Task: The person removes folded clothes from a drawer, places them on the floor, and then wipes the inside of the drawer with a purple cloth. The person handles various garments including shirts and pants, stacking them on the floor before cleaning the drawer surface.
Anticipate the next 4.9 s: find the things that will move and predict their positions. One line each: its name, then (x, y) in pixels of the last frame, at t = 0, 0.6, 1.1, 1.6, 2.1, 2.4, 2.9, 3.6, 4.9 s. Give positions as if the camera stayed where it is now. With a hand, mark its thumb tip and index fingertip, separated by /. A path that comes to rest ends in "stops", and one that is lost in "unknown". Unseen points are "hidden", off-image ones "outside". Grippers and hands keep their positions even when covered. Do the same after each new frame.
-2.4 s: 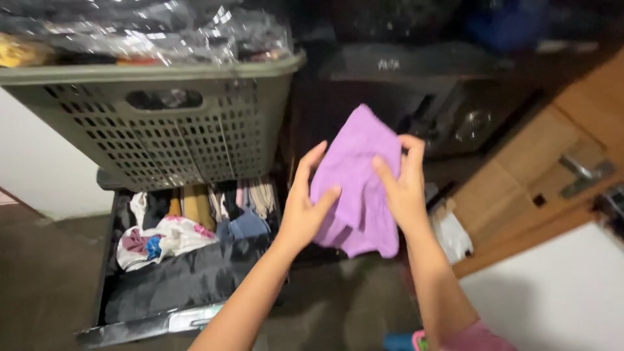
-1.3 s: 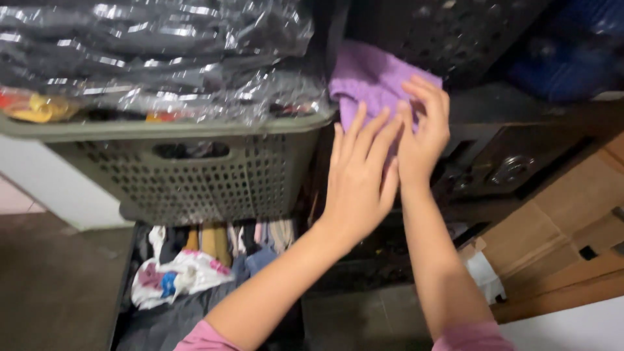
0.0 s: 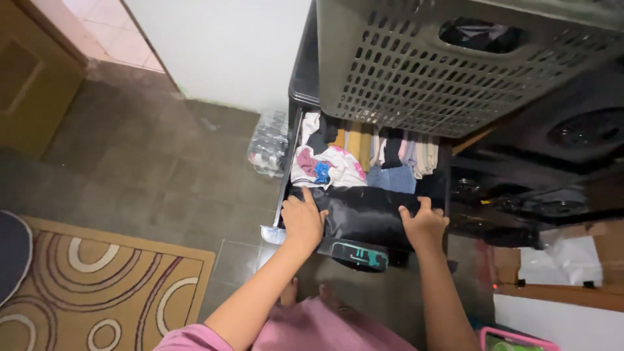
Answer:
black cylindrical drawstring bag: (363, 214) (356, 216) (364, 210) (364, 214) (373, 212) (391, 203) (218, 269) (178, 289) (182, 272)
left hand: (326, 214)/(301, 187) (301, 195)/(298, 197) (300, 193)/(298, 199) (305, 182)/(301, 184) (311, 206)/(310, 213) (298, 223)/(306, 231) outside (125, 337)/(146, 325) (178, 290)/(181, 285)
right hand: (403, 209)/(422, 199) (411, 199)/(415, 194) (428, 188)/(430, 183) (428, 187)/(428, 182) (469, 209)/(470, 204) (536, 197)/(533, 171) (274, 248)/(278, 207) (134, 323)/(125, 288) (181, 284)/(182, 280)

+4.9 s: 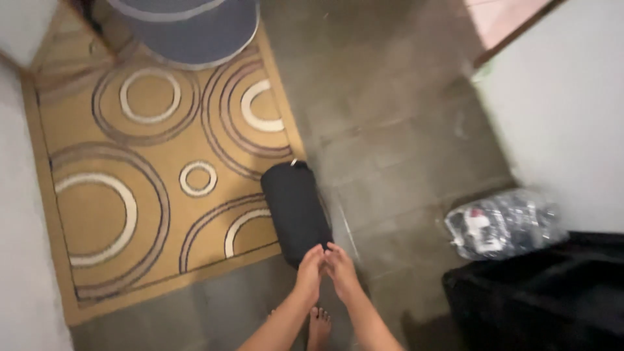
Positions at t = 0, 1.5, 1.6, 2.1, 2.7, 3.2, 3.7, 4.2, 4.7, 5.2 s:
white bag with pink flowers: hidden outside outside outside outside outside (245, 312) (232, 248) (206, 219) (223, 202)
blue denim hat: hidden outside outside outside outside outside (329, 285) (284, 225) (262, 198) (262, 188)
left hand: (319, 252)/(322, 246) outside outside outside outside outside outside (186, 279)/(204, 268) (172, 232)/(184, 226) (214, 212)/(211, 202)
right hand: (329, 254)/(328, 245) outside outside outside unknown

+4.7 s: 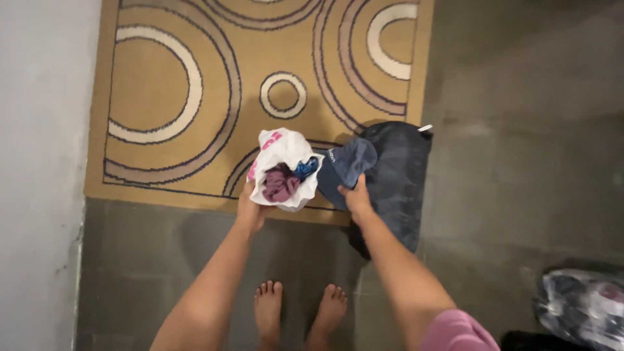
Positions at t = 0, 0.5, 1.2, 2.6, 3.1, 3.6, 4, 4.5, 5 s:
white bag with pink flowers: (285, 170) (307, 156) (328, 160) stops
blue denim hat: (346, 171) (350, 157) stops
left hand: (256, 180)/(269, 178) (311, 177)/(311, 162) outside/(426, 343) outside outside outside outside outside outside
right hand: (339, 187)/(355, 166) (340, 174)/(331, 174) outside/(436, 324) outside outside outside outside outside outside

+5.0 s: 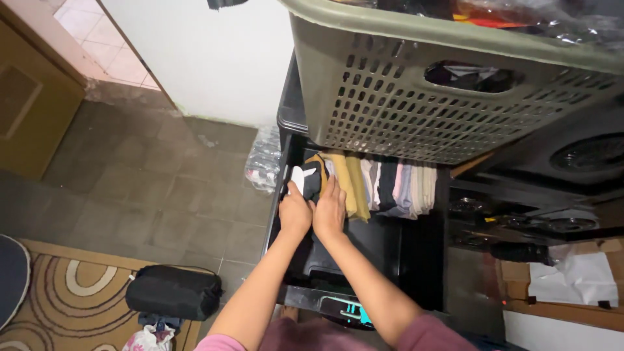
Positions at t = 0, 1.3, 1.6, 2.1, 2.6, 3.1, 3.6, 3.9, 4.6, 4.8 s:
dark gray and white caps: (306, 180) (310, 224) (312, 220) (301, 239) (189, 309) outside outside outside outside outside
folded black and mustard clothes: (321, 175) (334, 211) (336, 213) (338, 226) (301, 226) (194, 294) (135, 348) outside outside outside
left hand: (310, 202)/(289, 185) (299, 247)/(285, 218) (304, 245)/(288, 215) (301, 283)/(279, 250) outside outside outside outside outside outside
right hand: (311, 203)/(334, 174) (330, 232)/(335, 199) (345, 227)/(346, 202) (343, 236)/(329, 226) (312, 255)/(294, 250) outside outside outside outside outside

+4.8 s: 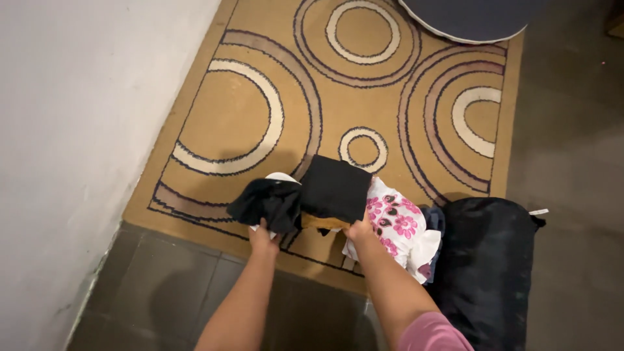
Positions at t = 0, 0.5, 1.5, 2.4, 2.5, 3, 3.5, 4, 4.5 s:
dark gray and white caps: (267, 203) (284, 220) stops
folded black and mustard clothes: (334, 193) (328, 207) stops
left hand: (263, 214)/(257, 209) (309, 251)/(314, 245) unknown
right hand: (356, 195)/(344, 190) (364, 228)/(357, 220) unknown

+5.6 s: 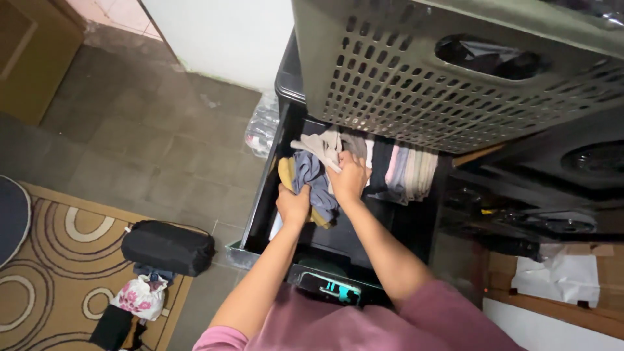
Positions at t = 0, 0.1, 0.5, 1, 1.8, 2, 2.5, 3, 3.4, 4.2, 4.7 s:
folded olive-yellow clothes: (291, 177) (290, 179) (308, 229) (292, 215) outside outside outside outside outside (135, 346) (135, 346)
folded blue-gray garment: (314, 182) (313, 183) (286, 190) (188, 293) outside outside outside outside hidden hidden hidden
folded beige garment: (323, 148) (322, 148) (320, 171) (254, 232) outside outside outside outside outside outside outside
left hand: (307, 185)/(290, 183) (307, 185)/(292, 183) (301, 196)/(301, 182) (226, 282)/(235, 257) outside outside outside outside outside outside outside
right hand: (329, 168)/(337, 160) (329, 171)/(334, 162) (325, 223)/(314, 193) outside/(220, 317) outside outside outside outside outside/(100, 350) outside outside

